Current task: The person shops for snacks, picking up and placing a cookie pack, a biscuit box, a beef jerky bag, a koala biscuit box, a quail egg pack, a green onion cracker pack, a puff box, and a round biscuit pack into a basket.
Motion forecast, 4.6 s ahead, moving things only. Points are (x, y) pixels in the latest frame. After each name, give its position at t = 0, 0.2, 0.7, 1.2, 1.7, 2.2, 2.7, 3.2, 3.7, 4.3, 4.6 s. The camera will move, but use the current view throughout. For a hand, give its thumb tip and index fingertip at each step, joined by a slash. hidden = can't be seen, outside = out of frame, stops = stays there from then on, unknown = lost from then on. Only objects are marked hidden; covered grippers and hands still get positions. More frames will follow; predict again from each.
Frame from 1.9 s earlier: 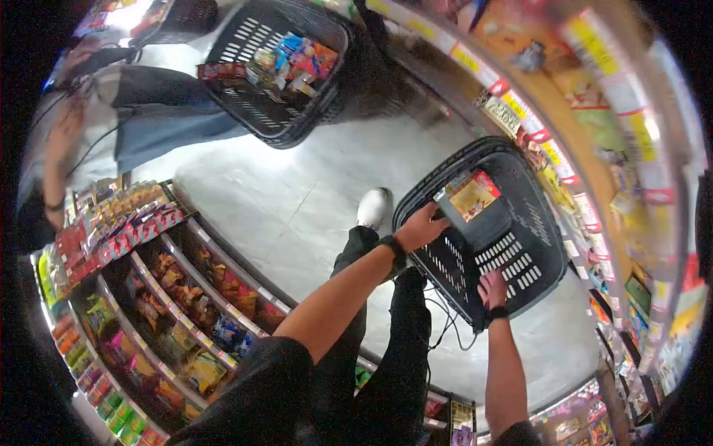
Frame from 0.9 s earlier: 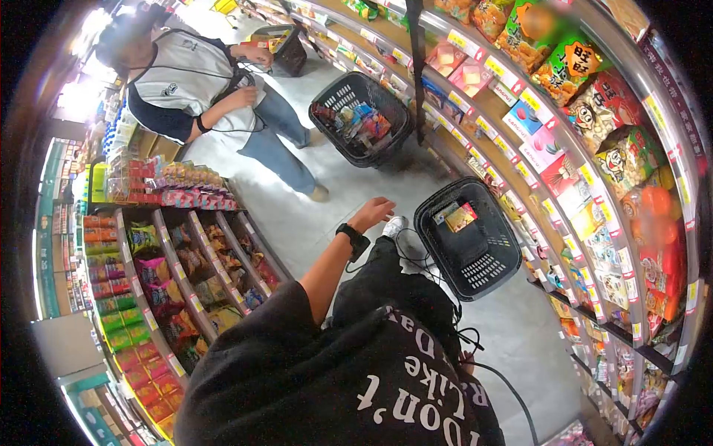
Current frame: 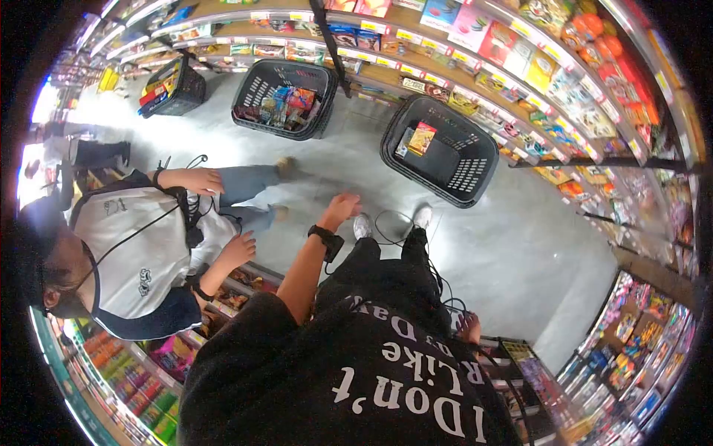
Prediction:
red cookie pack: (250, 114) (250, 114) (250, 114) (250, 114) (250, 114) (250, 114) (250, 114) (250, 114) (239, 110) (182, 94) (151, 99)
left hand: (358, 196)/(358, 200) (364, 210)/(364, 213) (367, 259)/(366, 252) (324, 281)/(327, 273) (241, 262)/(249, 260) (186, 214)/(196, 214) (158, 141)/(166, 141) (182, 126)/(188, 129) (204, 125)/(209, 128) (171, 89)/(177, 87) (134, 104)/(142, 95)
right hand: (474, 312)/(468, 310) (458, 335)/(454, 332) (450, 349)/(447, 345) (451, 345)/(449, 343) (395, 319)/(394, 315) (377, 282)/(382, 281) (235, 106)/(239, 107) (227, 111)/(245, 102) (228, 107)/(233, 107) (179, 89)/(169, 83) (151, 89)/(151, 72)

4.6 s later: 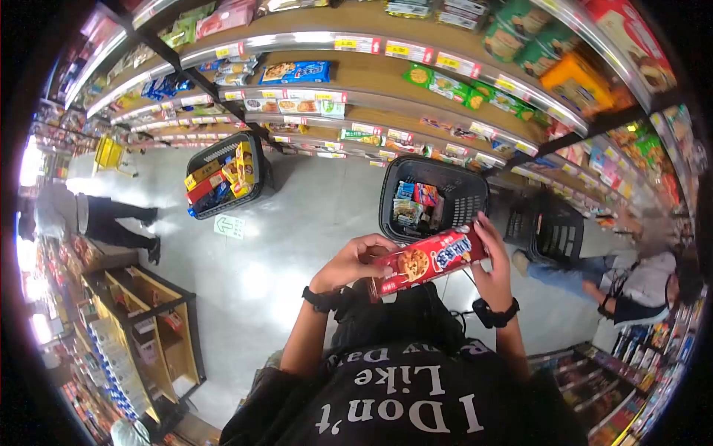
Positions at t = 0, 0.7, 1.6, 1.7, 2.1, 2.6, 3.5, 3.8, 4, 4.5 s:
red cookie pack: (428, 261) (428, 270) (458, 182) (451, 169) (372, 120) (333, 72) (332, 65) (313, 69) (313, 69) (332, 69)
left hand: (391, 271)/(396, 252) (401, 302)/(408, 274) (399, 180)/(399, 170) (393, 170)/(393, 162) (353, 130)/(346, 119) (342, 83)/(325, 72) (360, 67)/(338, 58) (331, 86)/(323, 70) (320, 93)/(313, 75) (318, 97)/(309, 79)
right hand: (476, 260)/(474, 228) (427, 302)/(477, 243) (501, 186)/(498, 171) (493, 178)/(490, 162) (424, 136)/(423, 132) (402, 78)/(403, 77) (383, 59)/(379, 62) (395, 74)/(396, 67) (378, 73)/(384, 64) (350, 60)/(357, 46)

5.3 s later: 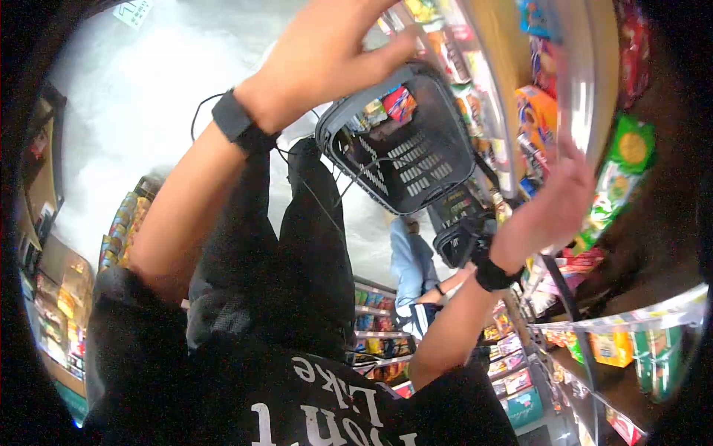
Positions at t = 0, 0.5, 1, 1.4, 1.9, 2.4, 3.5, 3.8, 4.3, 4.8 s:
black biscuit stick pack: hidden (358, 139) (362, 142) (441, 185) (584, 210) hidden hidden hidden hidden hidden
left hand: (409, 38)/outside (338, 154)/(340, 138) (335, 154)/(333, 138) (399, 158)/(403, 147) (484, 115)/(493, 86) unknown
right hand: (571, 160)/(570, 138) (359, 136)/(372, 123) (357, 162)/(371, 145) (425, 214)/(454, 182) (497, 204)/(573, 192) unknown

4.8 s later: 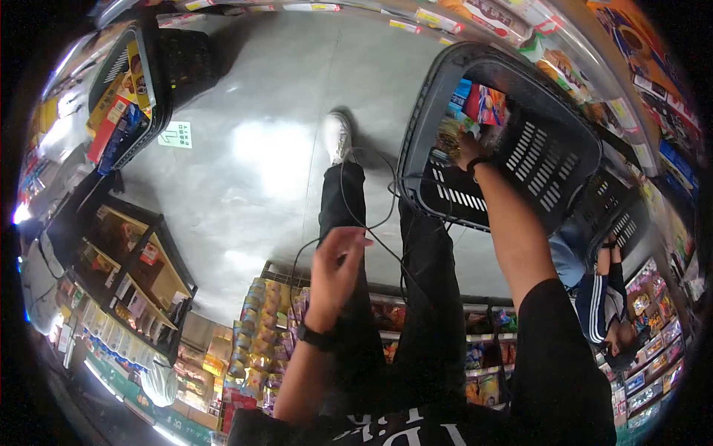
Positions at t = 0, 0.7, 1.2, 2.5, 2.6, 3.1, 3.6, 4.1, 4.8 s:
left hand: (361, 239)/(363, 233) outside/(588, 421) unknown
right hand: (458, 159)/(460, 132) outside/(607, 401) unknown

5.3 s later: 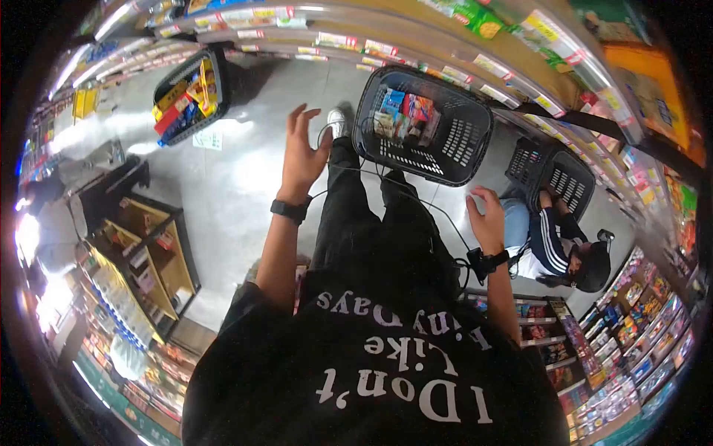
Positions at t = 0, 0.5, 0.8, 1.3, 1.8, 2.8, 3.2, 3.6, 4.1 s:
cream koala biscuit pack: (384, 124) (384, 124) (389, 123) (393, 116) (377, 119) (306, 91) (313, 45) (304, 25) (307, 19)
left hand: (328, 132)/(318, 111) (373, 162)/(365, 153) (369, 165)/(365, 167) (356, 156)/(356, 160) (366, 113)/(374, 111) (306, 102)/(310, 95) (315, 57)/(311, 48) (320, 43)/(303, 29) (324, 43)/(315, 29)
right hand: (469, 198)/(474, 192) (398, 126)/(400, 120) (386, 125)/(387, 108) (402, 119)/(408, 112) (393, 105)/(390, 102) (327, 93)/(331, 83) (340, 44)/(346, 31) (330, 14)/(335, 5) (327, 20)/(333, 6)

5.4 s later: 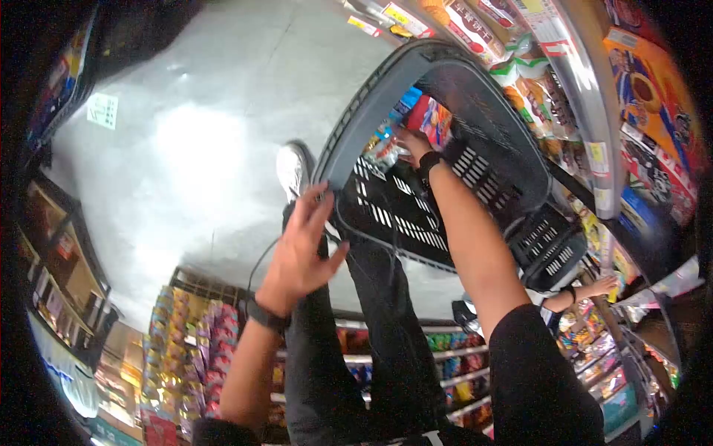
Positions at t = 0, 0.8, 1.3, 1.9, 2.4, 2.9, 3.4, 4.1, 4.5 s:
blue koala biscuit pack: (408, 103) (405, 110) (474, 250) (510, 216) hidden hidden hidden hidden hidden
left hand: (342, 244)/(334, 194) (342, 247)/(335, 202) (452, 280)/(438, 237) (477, 246)/(477, 179) unknown
right hand: (391, 127)/(393, 127) (391, 119)/(395, 120) (472, 267)/(478, 239) (475, 247)/(491, 216) unknown

